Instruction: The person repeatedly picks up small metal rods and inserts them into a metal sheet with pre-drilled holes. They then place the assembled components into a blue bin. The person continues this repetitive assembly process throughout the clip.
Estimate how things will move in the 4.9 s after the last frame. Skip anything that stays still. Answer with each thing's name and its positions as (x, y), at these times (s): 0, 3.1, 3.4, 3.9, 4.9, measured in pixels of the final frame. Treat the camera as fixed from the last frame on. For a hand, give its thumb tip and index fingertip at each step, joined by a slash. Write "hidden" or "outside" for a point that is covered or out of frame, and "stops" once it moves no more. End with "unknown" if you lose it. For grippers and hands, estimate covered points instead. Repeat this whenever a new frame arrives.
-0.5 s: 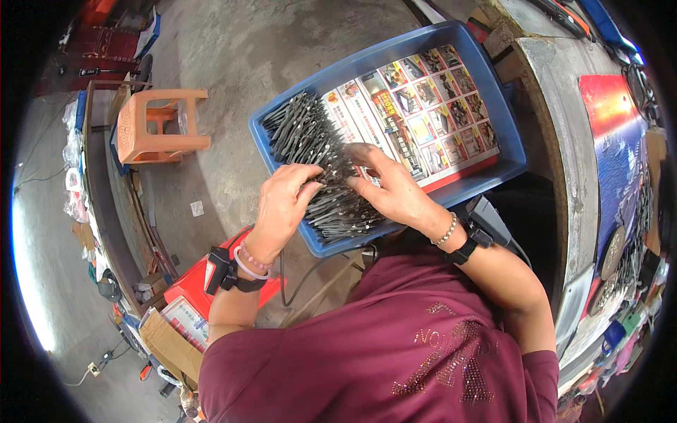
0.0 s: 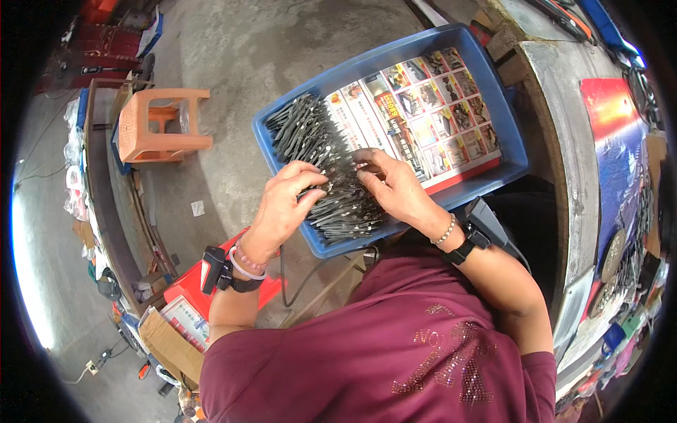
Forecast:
thin black rod: hidden (634, 252) (634, 252) (632, 223) (576, 310)
left hand: (321, 193)/(322, 181) (582, 291)/(592, 288) (616, 224)/(622, 222) (618, 198)/(617, 193) (570, 306)/(586, 301)

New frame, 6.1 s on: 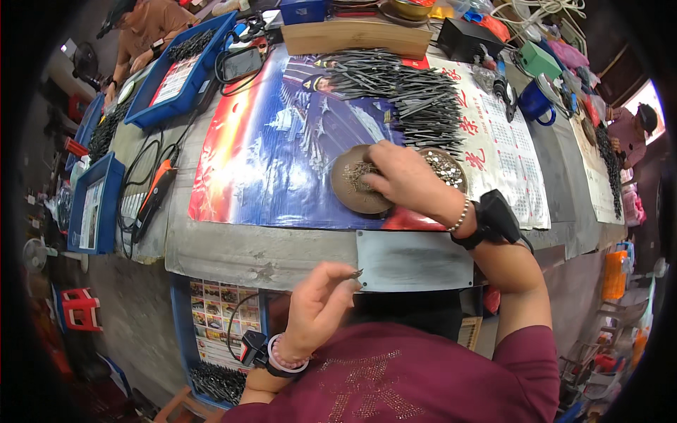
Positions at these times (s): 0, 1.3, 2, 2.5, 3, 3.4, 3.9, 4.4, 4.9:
thin black rod: (355, 274) (358, 262) (405, 296) (414, 304) (409, 316) (396, 298) (381, 278) (372, 266) (374, 264)
tiny metal pin: hidden (380, 192) (407, 292) (403, 298) hidden hidden hidden hidden hidden
left hand: (349, 285)/(352, 275) (349, 270)/(352, 260) (391, 302)/(394, 291) (398, 313)/(395, 302) (396, 324)/(389, 313) (380, 314)/(375, 304) (368, 286)/(377, 275) (359, 277)/(364, 267) (361, 277)/(368, 266)
right hand: (368, 173)/(376, 164) (383, 186)/(388, 186) (408, 276)/(402, 265) (407, 295)/(400, 281) (406, 308)/(402, 297) (403, 318)/(389, 306) (450, 216)/(444, 203) stops

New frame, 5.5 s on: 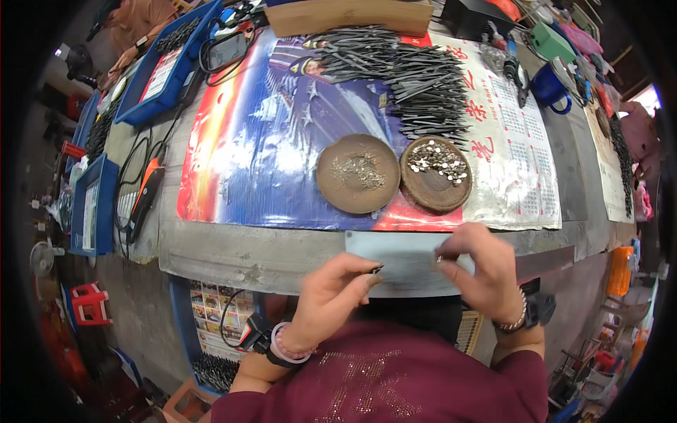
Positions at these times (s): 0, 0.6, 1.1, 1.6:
thin black rod: (374, 270) (383, 279) (390, 285) (389, 299)
small round silver cap: (439, 258) hidden hidden (395, 294)
left hand: (369, 281)/(377, 267) (375, 293)/(385, 273) (378, 301)/(392, 281) (383, 311)/(391, 295)
right hand: (438, 266)/(443, 254) (382, 291)/(393, 284) (384, 299)/(396, 293) (388, 301)/(399, 290)

